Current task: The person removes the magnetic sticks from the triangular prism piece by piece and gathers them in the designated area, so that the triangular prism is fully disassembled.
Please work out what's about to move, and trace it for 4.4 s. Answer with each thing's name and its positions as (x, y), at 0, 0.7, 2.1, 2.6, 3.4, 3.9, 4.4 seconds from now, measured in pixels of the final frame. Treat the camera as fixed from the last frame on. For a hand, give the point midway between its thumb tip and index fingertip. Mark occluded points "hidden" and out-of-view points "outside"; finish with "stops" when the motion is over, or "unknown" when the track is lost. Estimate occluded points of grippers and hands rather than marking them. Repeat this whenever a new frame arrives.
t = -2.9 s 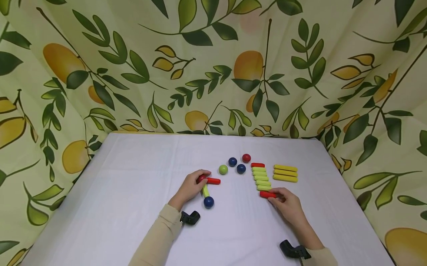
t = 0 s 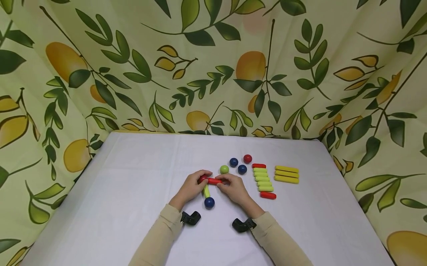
short red magnetic stick: (215, 181) (224, 174) (270, 200) stops
dark blue magnetic ball: (209, 202) (209, 202) (209, 202) (209, 202) (227, 194) stops
short lime green magnetic stick: (207, 191) (207, 191) (207, 191) (207, 191) (215, 189) stops
right hand: (218, 183) (227, 176) (276, 203) (280, 198) (268, 187) (227, 194) (229, 192)

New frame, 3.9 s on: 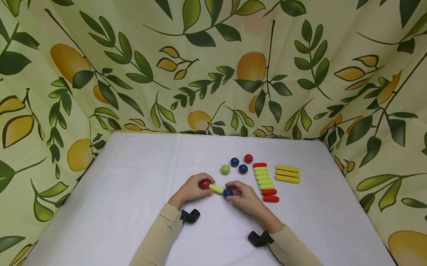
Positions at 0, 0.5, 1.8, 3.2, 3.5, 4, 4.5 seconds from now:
dark blue magnetic ball: (228, 194) (228, 191) (234, 176) stops
short lime green magnetic stick: (216, 189) (217, 188) (216, 186) (231, 184) (257, 196) (273, 205) (271, 203)
right hand: (228, 193) (229, 191) (222, 188) (236, 187) (263, 199) (280, 208) (280, 205)

